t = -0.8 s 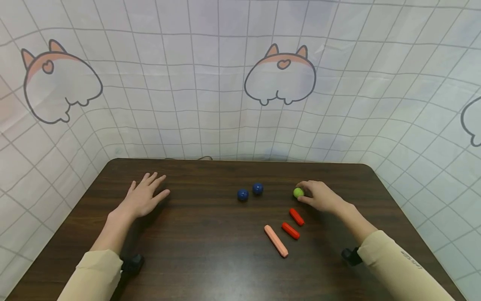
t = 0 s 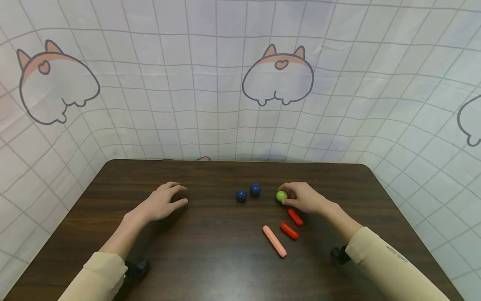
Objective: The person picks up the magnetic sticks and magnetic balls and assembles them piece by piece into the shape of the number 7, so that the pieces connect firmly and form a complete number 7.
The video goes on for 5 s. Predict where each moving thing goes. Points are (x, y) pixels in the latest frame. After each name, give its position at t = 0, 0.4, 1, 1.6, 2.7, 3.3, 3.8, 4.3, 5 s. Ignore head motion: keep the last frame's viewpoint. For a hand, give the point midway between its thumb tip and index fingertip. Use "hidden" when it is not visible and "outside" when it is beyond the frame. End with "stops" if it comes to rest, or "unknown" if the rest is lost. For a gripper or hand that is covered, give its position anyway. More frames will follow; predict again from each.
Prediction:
green magnetic ball: (281, 196) (272, 199) (262, 201) (240, 214) (220, 217) (225, 211) (229, 210) stops
short red magnetic stick: (295, 217) (295, 217) (295, 217) (295, 217) (295, 217) (290, 210) (271, 208) (253, 209) (245, 210)
left hand: (189, 192) (197, 196) (200, 199) (208, 205) (224, 215) (228, 210) (232, 208) stops
right hand: (278, 195) (270, 198) (260, 200) (270, 194) (292, 214) (287, 210) (269, 207) (251, 209) (245, 209)

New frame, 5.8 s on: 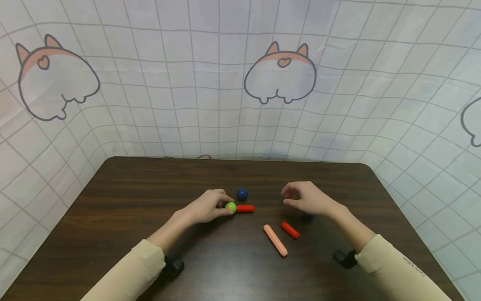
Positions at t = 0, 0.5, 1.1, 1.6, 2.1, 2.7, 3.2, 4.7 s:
blue magnetic ball: (278, 187) (278, 187) (309, 215) (296, 209) (286, 206) (274, 202) (267, 202) (259, 203)
right hand: (281, 197) (301, 206) (301, 213) (289, 208) (281, 205) (271, 200) (263, 201) (256, 201)

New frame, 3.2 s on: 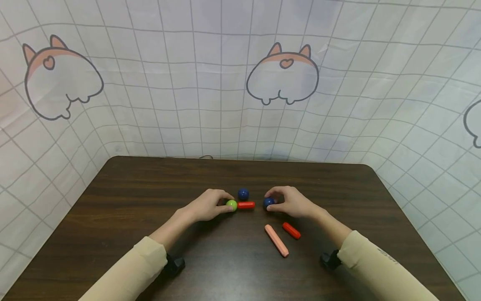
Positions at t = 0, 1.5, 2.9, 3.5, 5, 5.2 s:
short red magnetic stick: (292, 231) (292, 231) (292, 231) (290, 229) (288, 222) (286, 221)
right hand: (265, 201) (258, 201) (285, 211) (284, 223) (283, 219) (282, 218)

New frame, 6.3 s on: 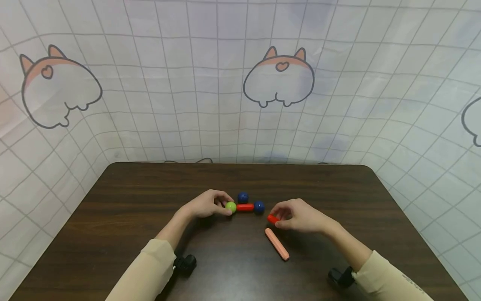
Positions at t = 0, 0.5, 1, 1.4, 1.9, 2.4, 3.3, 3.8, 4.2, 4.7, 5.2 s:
short red magnetic stick: (274, 220) (265, 219) (251, 221) (240, 226) (231, 235) (225, 243) (218, 251) stops
right hand: (271, 219) (262, 218) (249, 221) (239, 225) (230, 232) (224, 240) (219, 248) (232, 239) (250, 232) (270, 227) (271, 230)

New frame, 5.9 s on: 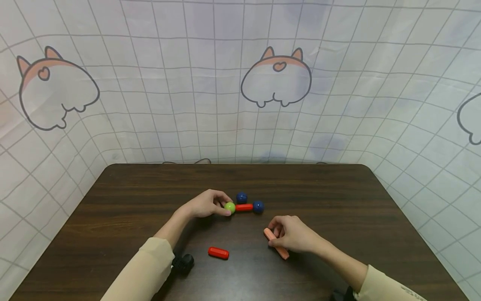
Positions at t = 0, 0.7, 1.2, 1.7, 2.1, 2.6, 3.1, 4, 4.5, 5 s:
long pink magnetic stick: (276, 243) (271, 242) (265, 234) (261, 227) (260, 224) (255, 227) (251, 225) stops
left hand: (231, 207) (231, 206) (231, 206) (230, 207) (231, 206) (231, 207) (231, 206) (220, 215) (220, 232) (224, 245)
right hand: (267, 234) (263, 231) (261, 223) (261, 216) (260, 215) (255, 218) stops

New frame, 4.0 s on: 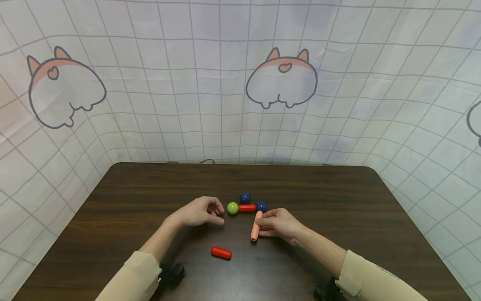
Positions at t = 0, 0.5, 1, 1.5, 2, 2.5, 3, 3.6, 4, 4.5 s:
short red magnetic stick: (221, 253) (221, 253) (221, 253) (224, 252) (228, 250) (233, 248) (237, 250) (245, 253) stops
left hand: (223, 215) (224, 232) (227, 246) (229, 251) (232, 248) (239, 244) (244, 242) (249, 245) stops

